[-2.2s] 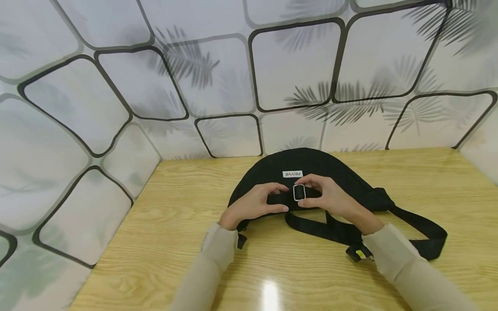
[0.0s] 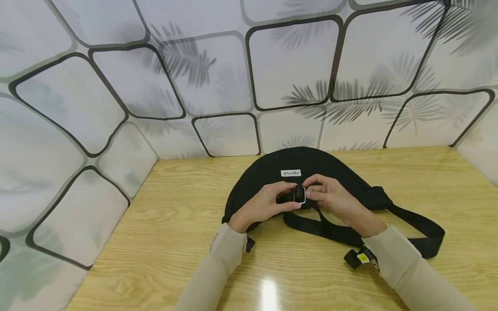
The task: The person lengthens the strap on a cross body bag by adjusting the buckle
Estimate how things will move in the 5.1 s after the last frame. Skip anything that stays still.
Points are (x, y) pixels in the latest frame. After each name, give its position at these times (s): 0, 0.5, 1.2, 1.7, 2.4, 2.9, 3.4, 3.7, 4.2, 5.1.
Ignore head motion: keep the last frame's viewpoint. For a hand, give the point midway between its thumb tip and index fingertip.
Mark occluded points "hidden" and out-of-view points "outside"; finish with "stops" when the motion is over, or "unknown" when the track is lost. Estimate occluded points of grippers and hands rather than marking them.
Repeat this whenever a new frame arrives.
left hand: (300, 195) (290, 187) (300, 196) (295, 191) (294, 193) (294, 193) (296, 195) (289, 195) (281, 196) (301, 193)
right hand: (303, 190) (307, 196) (304, 191) (298, 193) (293, 190) (298, 191) (300, 193) (305, 190) (308, 194) (301, 195)

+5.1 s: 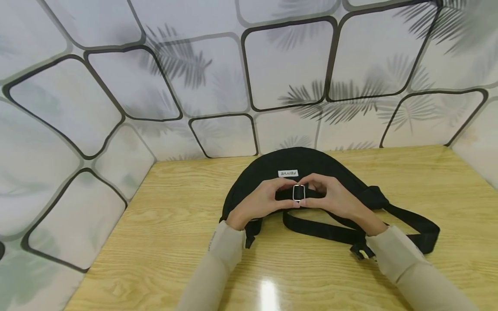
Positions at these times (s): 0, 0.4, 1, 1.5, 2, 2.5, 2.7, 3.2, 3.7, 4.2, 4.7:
right hand: (298, 194) (302, 190) (310, 196) (308, 194) (304, 193) (309, 197) (310, 195) (307, 194) (309, 195) (308, 189) (304, 186)

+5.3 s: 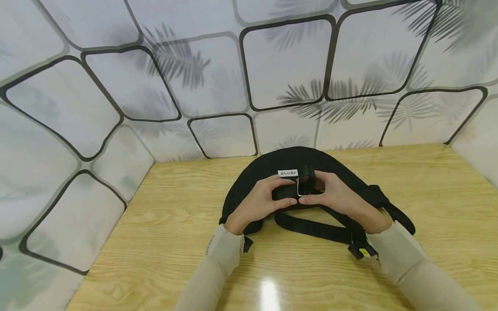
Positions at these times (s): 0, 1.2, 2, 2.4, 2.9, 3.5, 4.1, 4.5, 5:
left hand: (296, 191) (280, 191) (272, 194) (296, 193) (307, 193) (306, 192) (311, 191) (315, 194) (306, 187)
right hand: (297, 188) (312, 185) (317, 186) (311, 187) (309, 191) (320, 191) (318, 192) (314, 186) (321, 193)

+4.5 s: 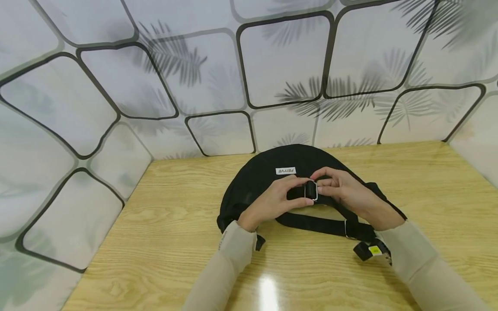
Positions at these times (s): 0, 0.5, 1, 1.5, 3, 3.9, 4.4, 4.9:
left hand: (312, 192) (303, 185) (312, 194) (303, 186) (308, 195) (301, 193) (292, 190) (282, 190)
right hand: (312, 184) (319, 191) (314, 191) (321, 192) (315, 186) (309, 191) (320, 186) (327, 189)

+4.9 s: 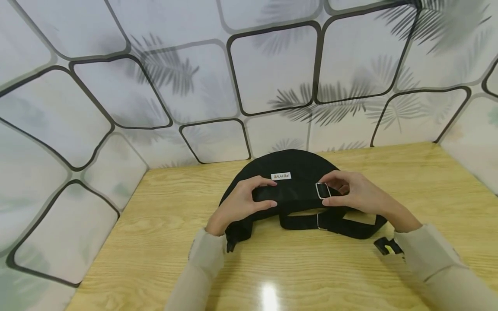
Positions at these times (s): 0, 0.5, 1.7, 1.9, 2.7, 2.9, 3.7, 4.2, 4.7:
left hand: (276, 195) (289, 199) (302, 196) (303, 194) (307, 195) (309, 197) (309, 194) (306, 192) (304, 194)
right hand: (320, 193) (309, 193) (317, 193) (316, 193) (314, 191) (313, 190) (314, 190) (308, 190) (309, 195)

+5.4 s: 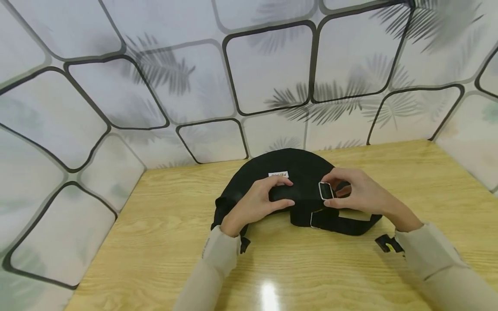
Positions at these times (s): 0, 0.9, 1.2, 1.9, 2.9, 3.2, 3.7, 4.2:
left hand: (292, 194) (278, 200) (274, 209) (308, 216) (279, 236) (263, 241) (246, 251) (219, 262)
right hand: (322, 193) (354, 200) (354, 209) (366, 220) (392, 212) (401, 211) (400, 214) (403, 216)

